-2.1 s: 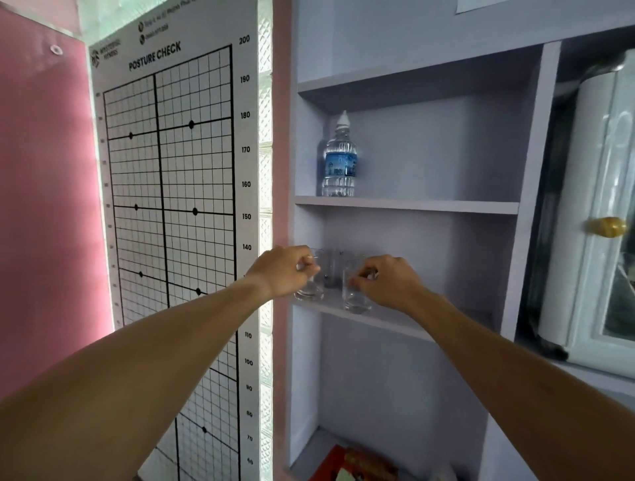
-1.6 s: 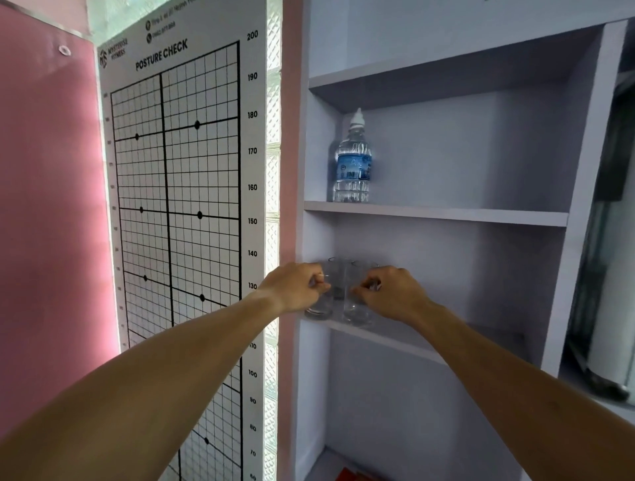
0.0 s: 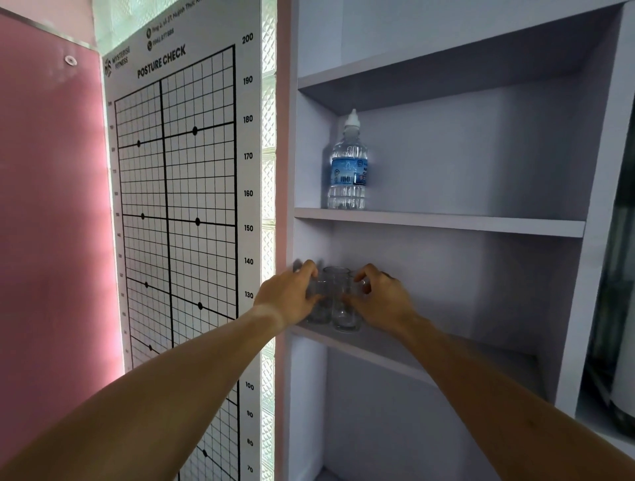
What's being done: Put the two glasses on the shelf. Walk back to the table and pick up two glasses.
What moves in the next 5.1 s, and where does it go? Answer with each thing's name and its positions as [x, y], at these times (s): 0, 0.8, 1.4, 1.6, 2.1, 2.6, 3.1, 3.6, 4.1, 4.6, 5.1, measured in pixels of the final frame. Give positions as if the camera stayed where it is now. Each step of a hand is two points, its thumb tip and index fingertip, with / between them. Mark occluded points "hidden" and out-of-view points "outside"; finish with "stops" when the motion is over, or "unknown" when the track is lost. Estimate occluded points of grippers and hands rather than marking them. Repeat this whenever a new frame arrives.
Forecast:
left hand: [320, 293]/[314, 274] [137, 368]/[122, 363] unknown
right hand: [340, 297]/[355, 279] [183, 347]/[192, 339] outside outside unknown

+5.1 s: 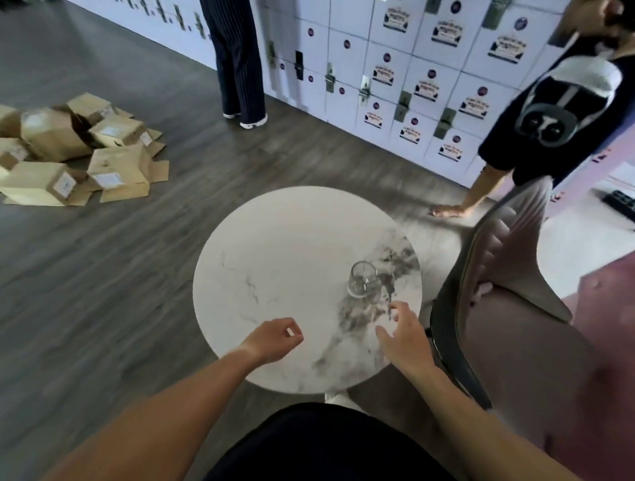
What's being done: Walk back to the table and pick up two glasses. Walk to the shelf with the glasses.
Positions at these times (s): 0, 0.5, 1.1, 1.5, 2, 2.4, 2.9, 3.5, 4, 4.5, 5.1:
clear drinking glass: [362, 280] [361, 277] [332, 236] [293, 68] outside outside outside outside outside outside hidden
left hand: [300, 336]/[300, 339] [338, 301]/[333, 282] [334, 251]/[319, 229] [300, 88]/[276, 58] outside outside outside outside outside outside unknown
right hand: [377, 325]/[385, 306] [362, 291]/[359, 280] [332, 228]/[335, 230] [294, 46]/[298, 48] outside outside outside outside outside unknown

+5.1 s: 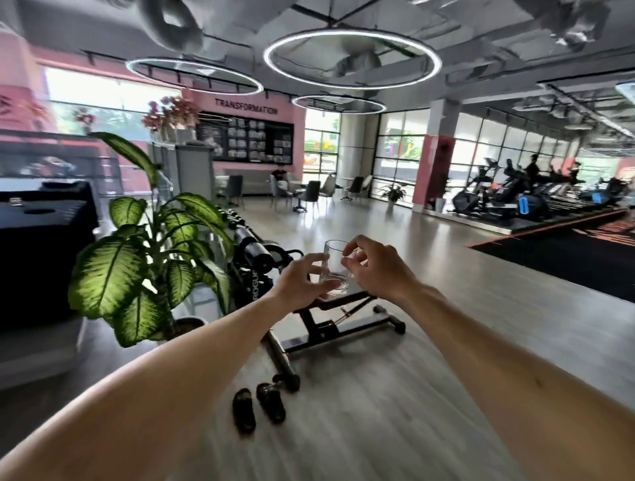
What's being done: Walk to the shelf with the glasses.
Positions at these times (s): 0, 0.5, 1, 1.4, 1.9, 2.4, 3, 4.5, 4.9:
clear drinking glass: [335, 267] [202, 243] [102, 225] [60, 211] [19, 199] [6, 187] outside outside outside
left hand: [333, 284]/[323, 257] [206, 257]/[197, 237] [107, 235]/[91, 218] [66, 219]/[47, 205] [26, 207]/[6, 195] [12, 193]/outside outside outside outside
right hand: [338, 259]/[339, 254] [206, 236]/[207, 233] [106, 216]/[103, 216] [65, 201]/[62, 202] [26, 190]/[23, 191] [12, 180]/[9, 181] outside outside outside

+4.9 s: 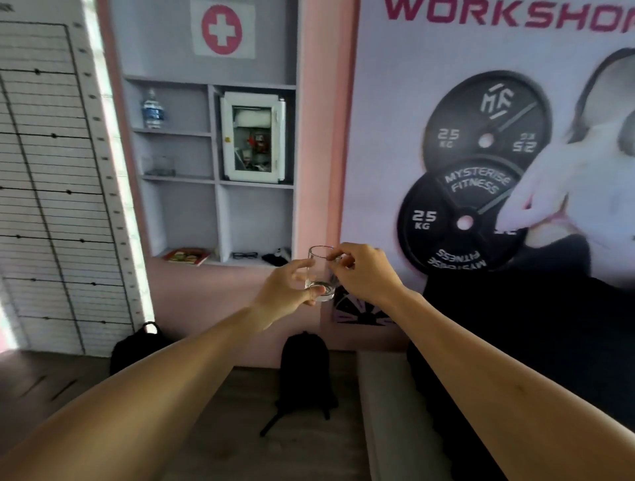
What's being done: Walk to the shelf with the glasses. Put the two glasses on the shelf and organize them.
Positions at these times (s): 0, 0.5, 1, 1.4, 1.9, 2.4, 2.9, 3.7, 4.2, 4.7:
clear drinking glass: [165, 166] [165, 166] [165, 166] [165, 166] [165, 166] [165, 166] [165, 166] [165, 166] [164, 167] [181, 169]
clear drinking glass: [320, 274] [232, 228] [184, 206] [164, 189] [148, 176] [161, 164] [176, 166] stops
left hand: [325, 292]/[316, 262] [233, 240]/[228, 220] [188, 213]/[181, 199] [168, 194]/[158, 185] [150, 179]/[143, 171] [163, 169]/[157, 160] [177, 171]/[169, 169] [178, 172]/[180, 171] [162, 172]/[157, 175] [175, 170]/[173, 171]
right hand: [332, 263]/[324, 262] [234, 218]/[232, 218] [187, 197]/[186, 196] [166, 181]/[164, 179] [150, 168]/[149, 167] [163, 159]/[161, 158] [176, 161]/[176, 161] [179, 162]/[179, 157] [162, 160]/[162, 159] [178, 161]/[179, 162]

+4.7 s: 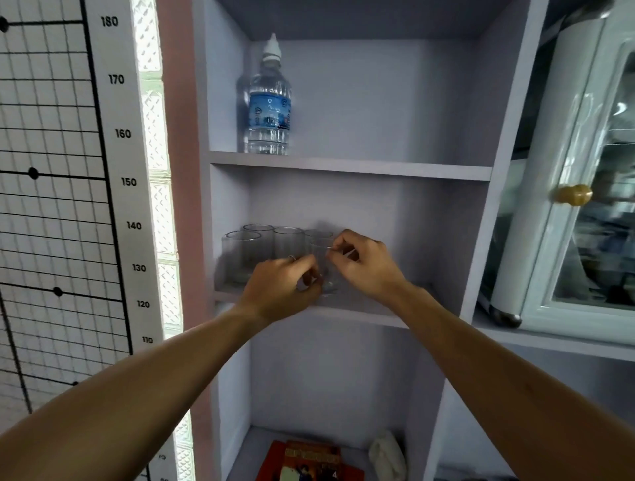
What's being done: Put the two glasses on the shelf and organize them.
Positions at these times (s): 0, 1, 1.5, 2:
clear drinking glass: [241, 256] [247, 254] [287, 267] [383, 272]
clear drinking glass: [332, 270] [347, 251] stops
left hand: [320, 277]/[312, 278] [252, 280]/[241, 290] [284, 273]/[271, 274] [374, 283]/[364, 282]
right hand: [332, 252]/[335, 254] [262, 247]/[255, 233] [292, 249]/[294, 252] [381, 253]/[385, 247]

